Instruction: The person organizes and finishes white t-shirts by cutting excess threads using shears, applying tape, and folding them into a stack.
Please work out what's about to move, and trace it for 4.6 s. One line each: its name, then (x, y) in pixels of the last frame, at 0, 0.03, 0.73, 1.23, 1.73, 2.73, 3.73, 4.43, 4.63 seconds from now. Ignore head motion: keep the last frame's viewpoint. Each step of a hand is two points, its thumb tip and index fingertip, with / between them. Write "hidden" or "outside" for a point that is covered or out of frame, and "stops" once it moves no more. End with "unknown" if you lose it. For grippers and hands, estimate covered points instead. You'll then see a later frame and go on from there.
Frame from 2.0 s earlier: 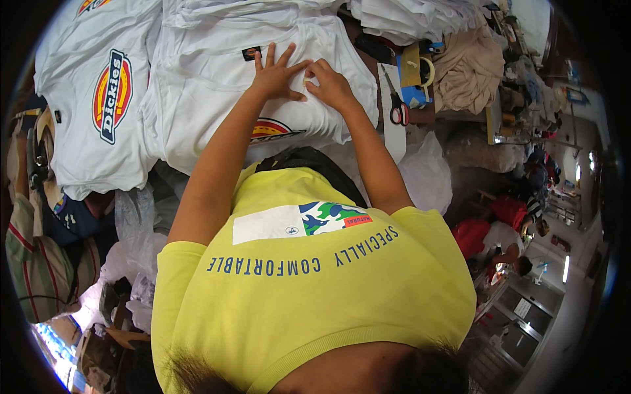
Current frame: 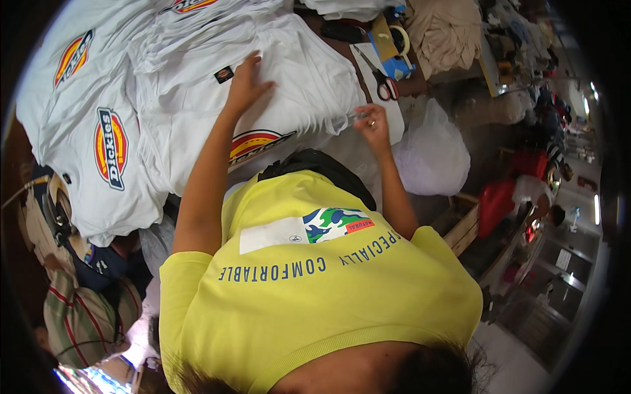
white Dickies tank top: (258, 110) (258, 111) (282, 97) (254, 104) stops
left hand: (276, 86)/(261, 53) (275, 79)/(254, 50) (280, 13)/(287, 22) (274, 73)/(276, 61) (294, 97)/(288, 62) (294, 92)/(288, 62) (286, 97)/(292, 82) unknown
right hand: (355, 116)/(362, 105) (352, 130)/(360, 117) (362, 124)/(373, 121) (352, 114)/(361, 104) (312, 81)/(304, 68) (313, 81)/(307, 65) (298, 74)/(299, 70) (298, 63)/(299, 61) (294, 76)/(296, 72)

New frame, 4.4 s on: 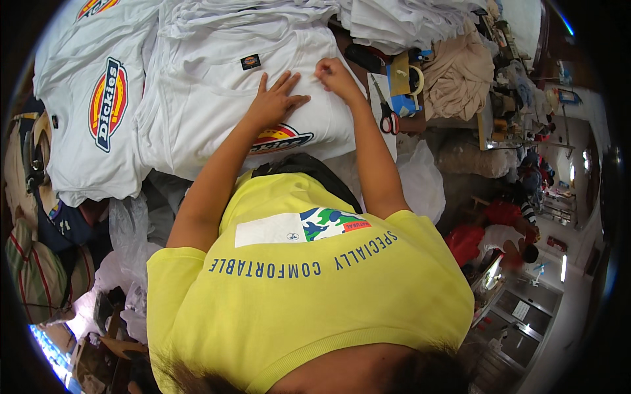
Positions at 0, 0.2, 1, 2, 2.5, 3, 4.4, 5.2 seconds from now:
small white bottle: hidden hidden hidden hidden hidden hidden (323, 125) (329, 85)
blue and yellow tape dispenser: (405, 86) (405, 86) (405, 86) (416, 99) (414, 98) (413, 98) (422, 95) (422, 95)
right hand: (315, 75)/(316, 73) (307, 86)/(310, 82) (425, 105)/(422, 109) (405, 120)/(431, 117) (402, 121)/(429, 117) (400, 119)/(425, 118) (308, 148)/(310, 119) (338, 90)/(333, 73)

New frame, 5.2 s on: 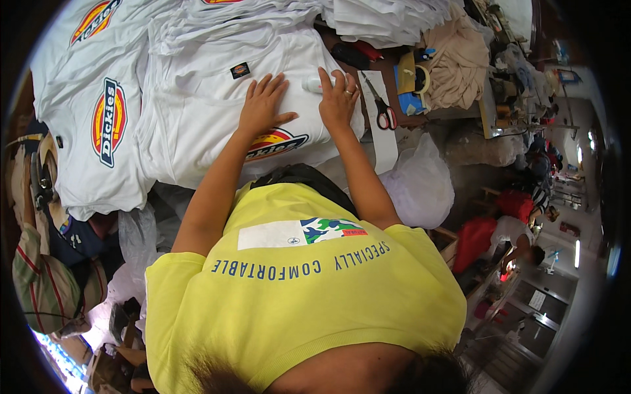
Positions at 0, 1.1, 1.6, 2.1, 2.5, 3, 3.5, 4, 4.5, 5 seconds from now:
small white bottle: (319, 86) (348, 77) (393, 69) stops
blue toothbrush: hidden hidden hidden (428, 52) (425, 41) (332, 97) (331, 98) (330, 84) (330, 84) (331, 90)
right hand: (330, 90)/(323, 73) (337, 88)/(355, 69) (377, 66)/(400, 69) (418, 47)/(434, 53) (422, 38)/(417, 35) (313, 95)/(311, 90) (315, 99)/(313, 96) (312, 85)/(312, 79) (311, 85)/(311, 80) (316, 92)/(314, 86)

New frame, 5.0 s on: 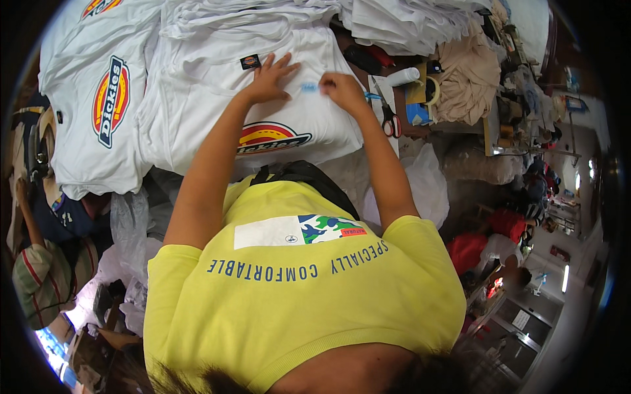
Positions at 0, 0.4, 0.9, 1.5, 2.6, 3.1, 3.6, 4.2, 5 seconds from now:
blue toothbrush: (340, 92) (338, 89) (381, 84) (382, 107) stops
left hand: (288, 99)/(298, 64) (278, 79)/(278, 55) (314, 127)/(322, 99) (186, 117)/(175, 99) (145, 55)/(174, 54) (153, 70)/(163, 70) (184, 179)/(178, 167) (188, 185)/(190, 176) (163, 183)/(157, 181)
right hand: (324, 92)/(323, 86) (319, 89)/(321, 84) (382, 92)/(387, 82) (296, 104)/(296, 78) (346, 21)/(325, 31) (345, 38)/(337, 42) (355, 149)/(357, 145) (348, 152)/(353, 144) (358, 153)/(363, 150)

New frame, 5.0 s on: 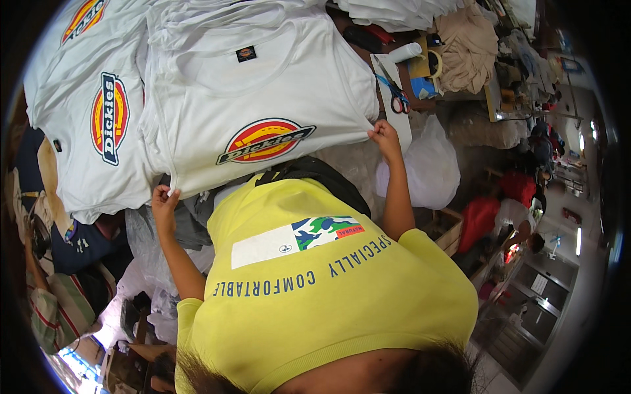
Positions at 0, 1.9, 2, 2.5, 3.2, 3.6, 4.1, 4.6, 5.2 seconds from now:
left hand: (176, 190)/(169, 189) (172, 53)/(166, 57) (173, 55)/(170, 58) (177, 53)/(166, 59) (183, 183)/(183, 177) (183, 188)/(177, 191) (193, 165)/(191, 154) (202, 78)/(186, 60) (176, 47)/(169, 48)
right hand: (368, 132)/(373, 129) (294, 17)/(299, 11) (295, 19)/(300, 14) (292, 20)/(303, 12) (361, 126)/(366, 122) (372, 129)/(375, 129) (343, 118)/(340, 102) (298, 55)/(296, 35) (301, 18)/(308, 13)

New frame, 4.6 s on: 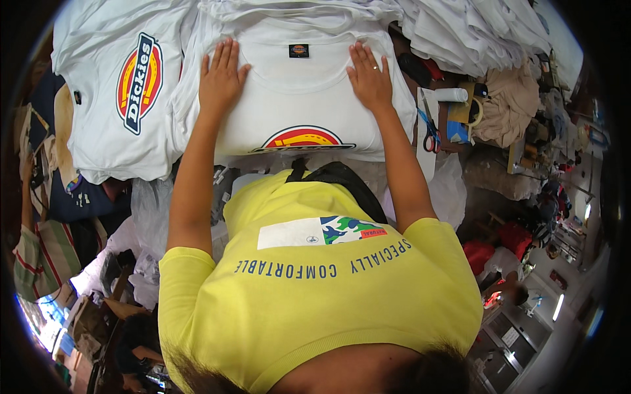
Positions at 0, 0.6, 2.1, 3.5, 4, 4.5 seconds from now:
white Dickies tank top: (298, 106) (299, 104) hidden (297, 89) (285, 97) (287, 83)
left hand: (247, 65)/(235, 41) (228, 24)/(218, 23) unknown
right hand: (349, 68)/(353, 47) (362, 30)/(369, 27) unknown

